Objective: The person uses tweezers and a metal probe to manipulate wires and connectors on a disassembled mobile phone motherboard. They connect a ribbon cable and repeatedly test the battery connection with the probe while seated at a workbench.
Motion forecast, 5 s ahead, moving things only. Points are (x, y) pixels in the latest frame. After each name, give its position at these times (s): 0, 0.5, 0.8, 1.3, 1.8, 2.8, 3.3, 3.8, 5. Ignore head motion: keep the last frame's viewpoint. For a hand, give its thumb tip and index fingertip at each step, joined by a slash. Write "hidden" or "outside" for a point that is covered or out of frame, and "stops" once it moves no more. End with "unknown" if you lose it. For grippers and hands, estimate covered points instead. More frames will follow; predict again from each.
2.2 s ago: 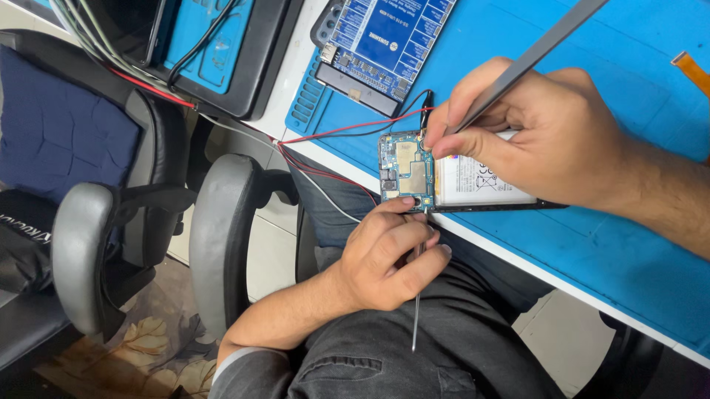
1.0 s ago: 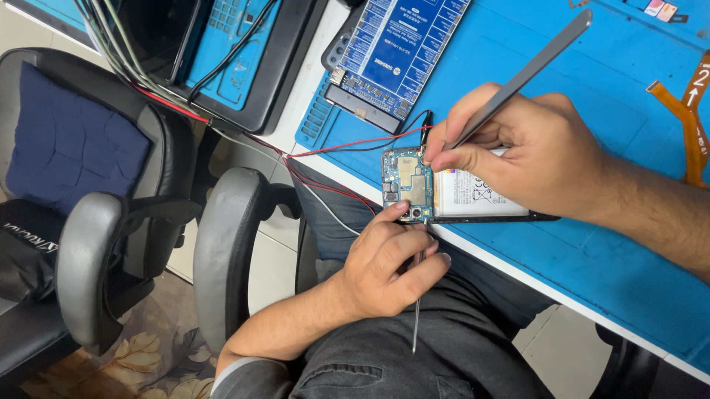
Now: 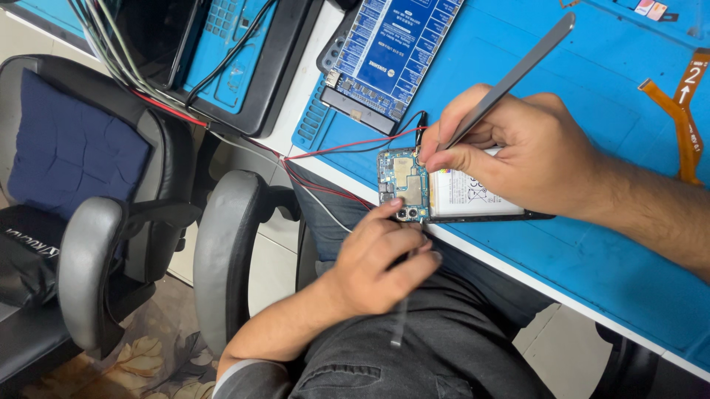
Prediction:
straight metal tweezers: (504, 85) (497, 87) (499, 87) (496, 88) (494, 92) stops
curved-tip metal tweezers: (404, 294) (193, 229) (201, 217) (198, 91) (344, 56) (364, 51) (345, 50) (345, 52) (409, 37)
left hand: (427, 253)/(435, 253) (243, 183)/(217, 184) (259, 181)/(226, 175) (255, 128)/(219, 116) (311, 91)/(298, 70) (305, 106)/(310, 95) (315, 119)/(304, 107) (317, 125)/(305, 115) (284, 79)/(280, 80)

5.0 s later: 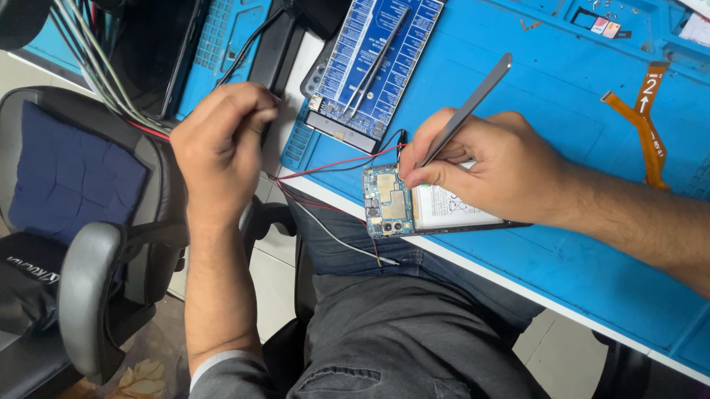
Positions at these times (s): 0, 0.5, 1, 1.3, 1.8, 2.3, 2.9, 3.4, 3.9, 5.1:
left hand: (270, 104)/(266, 106) (336, 131)/(333, 106) (347, 131)/(349, 111) (334, 121)/(331, 106) (254, 99)/(249, 107) (258, 101)/(251, 108) (261, 101)/(253, 105) (261, 103)/(252, 107) (261, 103)/(253, 108) (349, 232)/(334, 215)

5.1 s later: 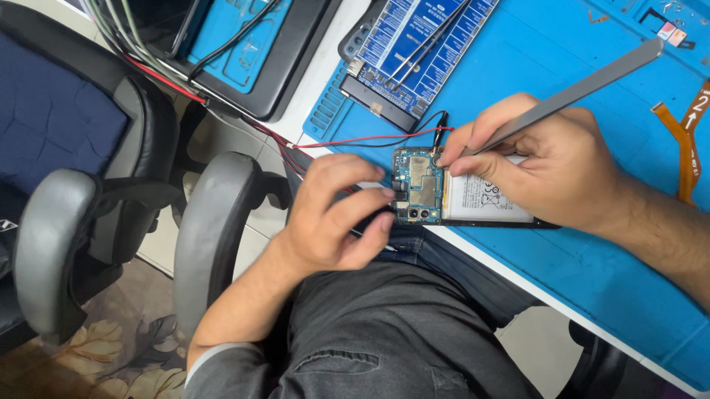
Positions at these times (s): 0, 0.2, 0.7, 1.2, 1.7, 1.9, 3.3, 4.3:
straight metal tweezers: (557, 102) (562, 106) (565, 108) (563, 108) (557, 107) (556, 107) (556, 72) (473, 26)
red alligator clip lead: (446, 129) (453, 130) (455, 130) (454, 131) (451, 131) (451, 132) (446, 129) (472, 114)
left hand: (387, 212)/(384, 192) (402, 217)/(400, 195) (405, 205)/(406, 185) (407, 213)/(407, 182) (422, 236)/(417, 168) (419, 234)/(419, 174) (422, 236)/(411, 170) (418, 243)/(415, 168)
right hand: (468, 164)/(478, 139) (471, 164)/(481, 142) (470, 165)/(477, 145) (470, 166)/(476, 146) (469, 164)/(474, 143) (468, 164)/(474, 143) (471, 152)/(476, 134) (482, 83)/(454, 36)

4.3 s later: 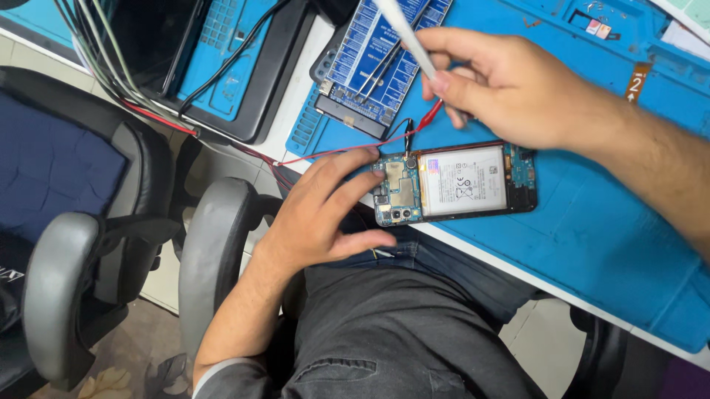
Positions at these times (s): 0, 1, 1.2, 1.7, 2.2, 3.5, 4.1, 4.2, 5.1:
straight metal tweezers: (406, 35) (459, 83) stops
orange ribbon cable marked 1: hidden (647, 101) (662, 82) (677, 80) hidden (482, 194) (482, 190) stops
orange ribbon cable marked 2: (636, 86) (652, 79) (683, 73) outside (674, 65) stops
left hand: (395, 242)/(380, 171) (385, 191)/(382, 160) (378, 178)/(381, 153) (410, 153)/(425, 127) (440, 138)/(464, 107) (407, 232)/(412, 193) (411, 229)/(418, 205) (411, 230)/(418, 205) (422, 220)/(429, 201)
right hand: (431, 85)/(401, 45) (655, 124)/(663, 87) (673, 111)/(680, 78) (680, 104)/(682, 82) (679, 73)/(686, 91) (502, 230)/(455, 207) (503, 214)/(451, 208) (504, 212)/(451, 208) (547, 222)/(540, 155)

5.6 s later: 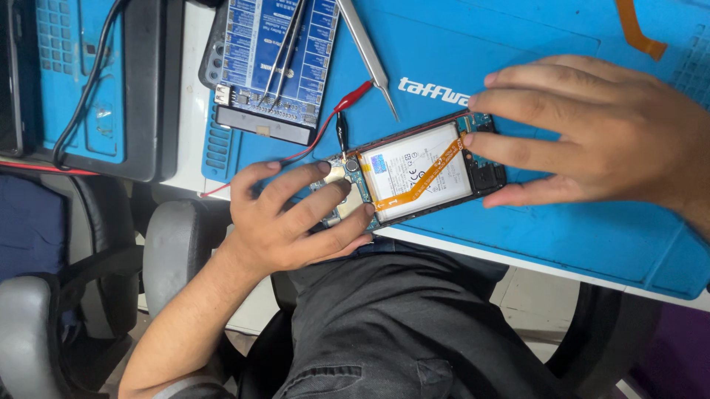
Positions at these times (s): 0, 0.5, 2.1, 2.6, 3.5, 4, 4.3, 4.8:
straight metal tweezers: (367, 53) (367, 53) (370, 55) (347, 73) (402, 86) (423, 114) (414, 108) (422, 110)
curved-tip metal tweezers: (284, 53) (284, 53) (284, 53) (284, 53) (180, 182) (109, 270) (238, 287) (291, 321)
orange ribbon cable marked 1: (425, 181) (426, 183) (395, 210) stops
red alligator clip lead: (355, 95) (355, 95) (355, 95) (330, 84) (355, 160) (359, 174) (349, 174) (355, 181)
right hand: (499, 207)/(479, 144) (500, 209)/(480, 145) (355, 48)/(379, 26) (354, 17)/(330, 44) (376, 155)/(372, 130) (376, 168)/(379, 146) (366, 171)/(365, 150) (366, 173)/(370, 156)

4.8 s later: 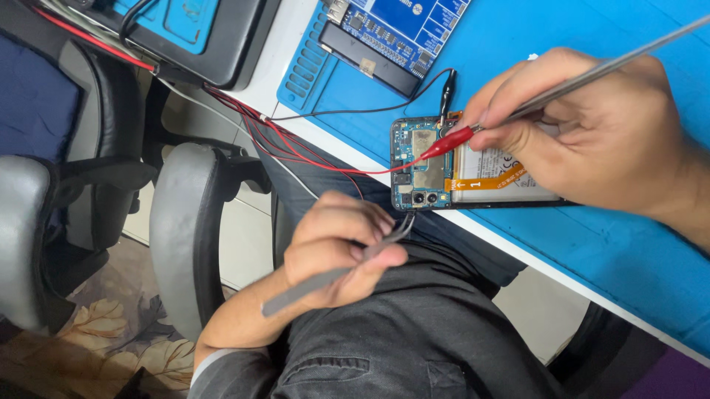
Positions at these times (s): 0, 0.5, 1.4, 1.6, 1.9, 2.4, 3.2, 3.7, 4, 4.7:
straight metal tweezers: (593, 73) (585, 73) (593, 86) (592, 65) (578, 60) (573, 50) (560, 56) (558, 59) (567, 44) (576, 55)
curved-tip metal tweezers: (338, 269) (358, 286) (357, 279) (357, 279) (356, 277) (355, 275) (425, 196) (423, 173) (292, 176) (335, 264)
red alligator clip lead: (448, 143) (443, 143) (449, 155) (453, 156) (461, 149) (472, 129) (492, 141) (493, 130) (488, 63) (477, 79)
left hand: (406, 246)/(354, 250) (411, 245)/(385, 265) (411, 245)/(384, 257) (410, 245)/(383, 256) (408, 243)/(380, 254) (407, 241)/(380, 252) (442, 166)/(479, 127) (467, 138)/(494, 103) (364, 187)/(362, 157) (385, 274)/(376, 244)
right hand: (479, 133)/(496, 114) (474, 135)/(491, 113) (490, 129)/(492, 124) (492, 125)/(495, 114) (497, 134)/(499, 108) (513, 119)/(520, 86) (555, 102)/(489, 107) (541, 120)/(503, 112) (512, 123)/(504, 82) (484, 131)/(480, 106)

